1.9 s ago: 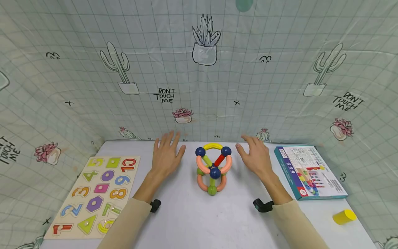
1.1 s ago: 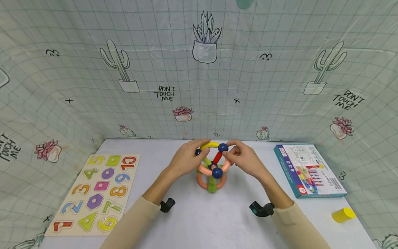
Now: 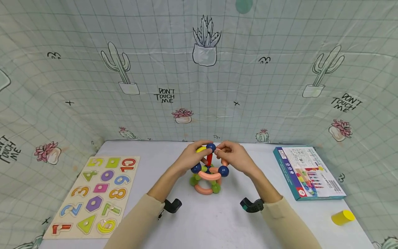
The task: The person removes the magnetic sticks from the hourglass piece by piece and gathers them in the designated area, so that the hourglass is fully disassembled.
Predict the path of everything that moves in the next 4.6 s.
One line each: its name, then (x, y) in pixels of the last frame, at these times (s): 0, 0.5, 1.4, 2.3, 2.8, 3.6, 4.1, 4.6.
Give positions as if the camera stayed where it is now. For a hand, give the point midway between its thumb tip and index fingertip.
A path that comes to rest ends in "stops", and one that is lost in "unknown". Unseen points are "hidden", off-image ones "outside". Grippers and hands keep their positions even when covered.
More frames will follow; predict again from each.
pink curved magnetic stick: (224, 156) (223, 156) (223, 156) (224, 155) (224, 155) (225, 155) (229, 154) (238, 161)
left hand: (214, 145) (214, 146) (213, 146) (209, 150) stops
right hand: (216, 151) (216, 152) (217, 149) (220, 143) (222, 142) (223, 142) (225, 144) (237, 154)

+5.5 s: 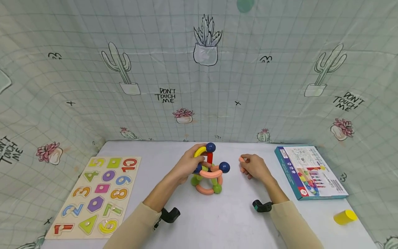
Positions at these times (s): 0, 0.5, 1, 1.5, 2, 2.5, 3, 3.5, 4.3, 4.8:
pink curved magnetic stick: (211, 174) (211, 174) (211, 173) (211, 174) (211, 173) (210, 174) (208, 173) (203, 176) stops
right hand: (242, 159) (241, 158) (242, 158) (242, 157) (243, 156) (232, 148) (221, 147) (213, 151) stops

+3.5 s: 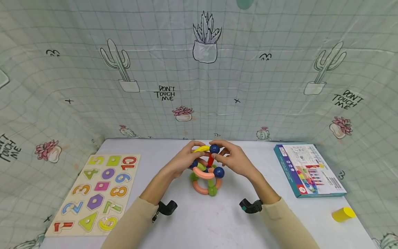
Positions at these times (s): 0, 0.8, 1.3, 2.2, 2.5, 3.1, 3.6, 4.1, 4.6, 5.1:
blue magnetic ball: (215, 149) (216, 150) (216, 149) (216, 149) (216, 149) (223, 143) (219, 148) (212, 151) stops
right hand: (212, 150) (213, 151) (213, 150) (213, 149) (213, 149) (220, 142) (218, 147) (211, 151) stops

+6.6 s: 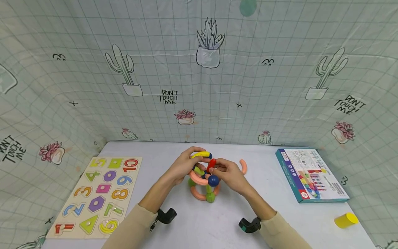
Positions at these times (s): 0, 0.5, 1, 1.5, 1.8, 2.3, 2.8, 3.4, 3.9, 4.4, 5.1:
red straight magnetic stick: (211, 165) (212, 164) (215, 162) (222, 168) (235, 182) (244, 192) stops
right hand: (211, 168) (213, 167) (215, 163) (222, 168) (235, 179) (242, 188) (243, 188) (225, 163) (206, 154) (208, 152) (209, 152)

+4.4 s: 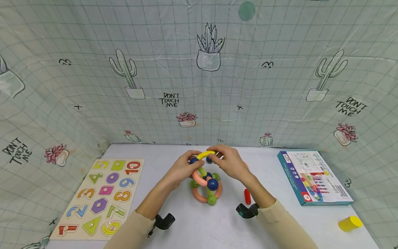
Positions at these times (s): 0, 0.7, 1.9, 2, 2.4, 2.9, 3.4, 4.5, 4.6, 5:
yellow curved magnetic stick: (206, 154) (207, 154) (206, 158) (207, 158) (212, 157) (220, 157) (238, 161) (251, 168) stops
right hand: (209, 154) (210, 154) (208, 159) (208, 159) (214, 157) (222, 157) (237, 157) (252, 164) stops

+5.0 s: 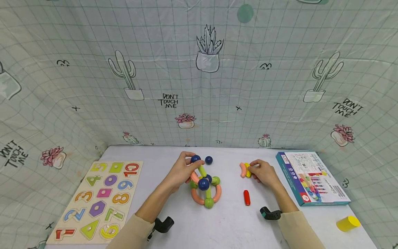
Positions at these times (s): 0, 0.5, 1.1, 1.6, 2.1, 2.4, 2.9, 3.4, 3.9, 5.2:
pink curved magnetic stick: (194, 177) (192, 177) (194, 177) (196, 177) (197, 177) (197, 177) (195, 169) (195, 165) stops
right hand: (249, 166) (251, 166) (245, 156) (210, 155) (202, 156) stops

